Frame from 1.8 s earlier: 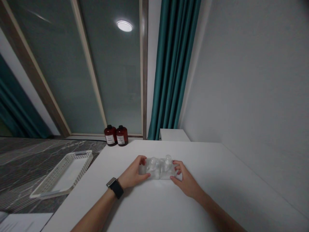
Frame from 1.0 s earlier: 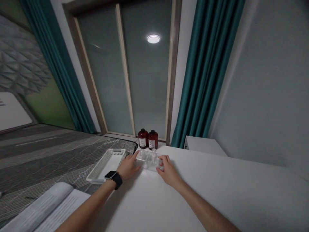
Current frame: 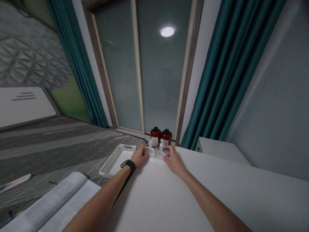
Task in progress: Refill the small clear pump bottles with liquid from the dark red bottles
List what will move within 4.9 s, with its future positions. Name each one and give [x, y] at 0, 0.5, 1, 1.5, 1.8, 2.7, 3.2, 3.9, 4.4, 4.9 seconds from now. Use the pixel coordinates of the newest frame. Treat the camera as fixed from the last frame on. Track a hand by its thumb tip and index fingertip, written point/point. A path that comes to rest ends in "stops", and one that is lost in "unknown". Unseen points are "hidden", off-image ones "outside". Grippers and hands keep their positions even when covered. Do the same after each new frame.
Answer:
left hand: [147, 155]/[147, 146] [147, 155]/[147, 147] [147, 155]/[146, 144] [152, 149]/[154, 142] [187, 163]/[191, 159] [197, 188]/[203, 181] [196, 188]/[200, 183] [198, 194]/[203, 193] [198, 198]/[205, 192] [198, 199]/[205, 192]
right hand: [165, 157]/[165, 148] [165, 157]/[165, 148] [165, 158]/[166, 145] [174, 160]/[172, 147] [200, 174]/[194, 166] [238, 201]/[222, 187] [240, 187]/[226, 179] [219, 201]/[209, 187] [220, 205]/[210, 190] [220, 205]/[210, 189]

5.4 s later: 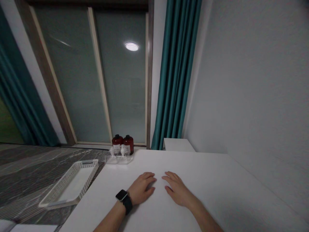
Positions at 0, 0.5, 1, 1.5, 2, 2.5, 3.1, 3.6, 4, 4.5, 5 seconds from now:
clear square pump bottle: [124, 159] [124, 159] [124, 159] [124, 159] [123, 159] [123, 161] [135, 165] [153, 178] [158, 184] [159, 187] [158, 189]
white pump head with tube: [123, 150] [123, 150] [123, 150] [123, 150] [123, 151] [123, 153] [135, 159] [153, 170] [159, 175] [157, 177] [157, 178]
left hand: [152, 189]/[157, 181] [152, 189]/[157, 181] [128, 161]/[131, 161] [114, 162]/[115, 159] [113, 162]/[115, 159] [117, 163]/[118, 158] [136, 168]/[134, 159] [152, 184]/[152, 169] [156, 191]/[157, 174] [157, 183]/[159, 173] [158, 182]/[160, 174]
right hand: [167, 187]/[162, 178] [167, 187]/[162, 178] [161, 189]/[154, 183] [136, 167]/[132, 160] [126, 160]/[128, 151] [128, 164]/[127, 154] [139, 170]/[140, 163] [159, 185]/[158, 175] [164, 193]/[164, 170] [163, 196]/[162, 173] [163, 197]/[161, 174]

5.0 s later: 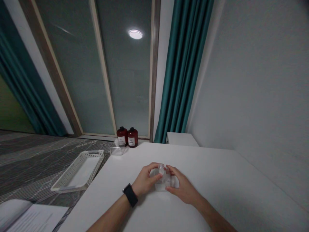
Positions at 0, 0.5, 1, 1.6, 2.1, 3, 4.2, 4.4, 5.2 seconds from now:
white pump head with tube: [162, 170] [163, 170] [164, 169] [165, 168] [165, 168] [169, 169] [169, 169] [174, 165] [185, 162]
left hand: [163, 175]/[165, 167] [163, 176]/[164, 162] [161, 176]/[161, 158] [160, 176]/[162, 160] [162, 184]/[162, 167] [166, 186]/[165, 170] stops
right hand: [167, 188]/[166, 166] [167, 189]/[166, 168] [169, 188]/[167, 167] [168, 187]/[168, 168] [171, 180]/[169, 166] [168, 175]/[171, 158] [167, 175]/[169, 160] [171, 170]/[176, 155] [182, 163]/[188, 154]

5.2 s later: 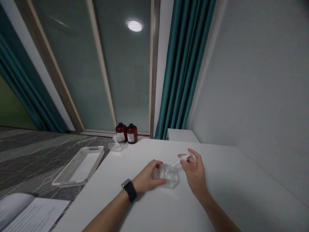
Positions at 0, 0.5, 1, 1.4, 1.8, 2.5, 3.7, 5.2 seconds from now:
white pump head with tube: [184, 158] [182, 158] [180, 161] [178, 163] [156, 151] [147, 155] stops
dark red labeled bottle: [132, 134] [132, 134] [132, 134] [132, 134] [132, 134] [132, 134] [131, 135] [136, 141]
small black screw cap: [131, 125] [131, 125] [131, 125] [131, 125] [131, 125] [131, 125] hidden [136, 130]
left hand: [164, 183]/[164, 167] [164, 182]/[164, 166] [163, 170]/[163, 169] [161, 169]/[163, 171] [146, 155]/[147, 158] [137, 162]/[137, 163] [132, 133]/[133, 127] [136, 143]/[138, 131]
right hand: [181, 159]/[187, 151] [180, 158]/[186, 152] [178, 160]/[185, 156] [175, 163]/[181, 159] [172, 167]/[173, 158] [168, 175]/[167, 163] [165, 177]/[165, 164] [164, 177]/[163, 165]

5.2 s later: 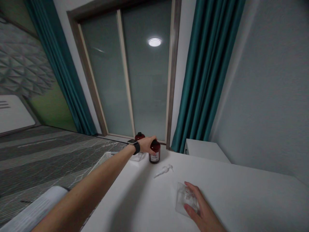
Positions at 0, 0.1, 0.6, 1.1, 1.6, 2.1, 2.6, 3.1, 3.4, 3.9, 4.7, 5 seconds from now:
dark red labeled bottle: [154, 153] [155, 152] [169, 165] [176, 183] [175, 182] [177, 180] [176, 183] [176, 184] [176, 186] stops
small black screw cap: [154, 142] [155, 140] [168, 151] [176, 172] [176, 170] [177, 169] [176, 170] [177, 171] stops
left hand: [154, 155]/[157, 142] [156, 154]/[158, 141] [169, 167]/[171, 151] [175, 188]/[179, 166] [178, 195]/[175, 170] [172, 181]/[172, 164] [174, 179]/[174, 164] [177, 182]/[174, 169] [177, 184]/[174, 169] [177, 186]/[174, 170] [170, 176]/[172, 172] [171, 176]/[173, 172]
right hand: [187, 204]/[184, 186] [187, 203]/[185, 185] [192, 205]/[188, 185] [199, 195]/[199, 175] [198, 195]/[198, 174] [197, 193]/[195, 175] [199, 188]/[195, 177] [180, 174]/[179, 158] [176, 173]/[174, 158] [179, 175]/[174, 161] [180, 175]/[176, 156] [181, 175]/[177, 156]

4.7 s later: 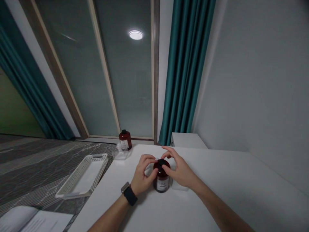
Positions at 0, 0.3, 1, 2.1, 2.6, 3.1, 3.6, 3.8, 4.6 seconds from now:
small black screw cap: [161, 163] [161, 163] [162, 162] [162, 161] [162, 162] [163, 159] [180, 156] [193, 164] [200, 171]
right hand: [165, 166]/[161, 148] [166, 165]/[161, 149] [166, 164]/[162, 148] [165, 167]/[161, 149] [165, 167]/[161, 150] [164, 164]/[161, 154] [180, 159]/[183, 157] [192, 166]/[192, 165] [199, 173]/[197, 171]

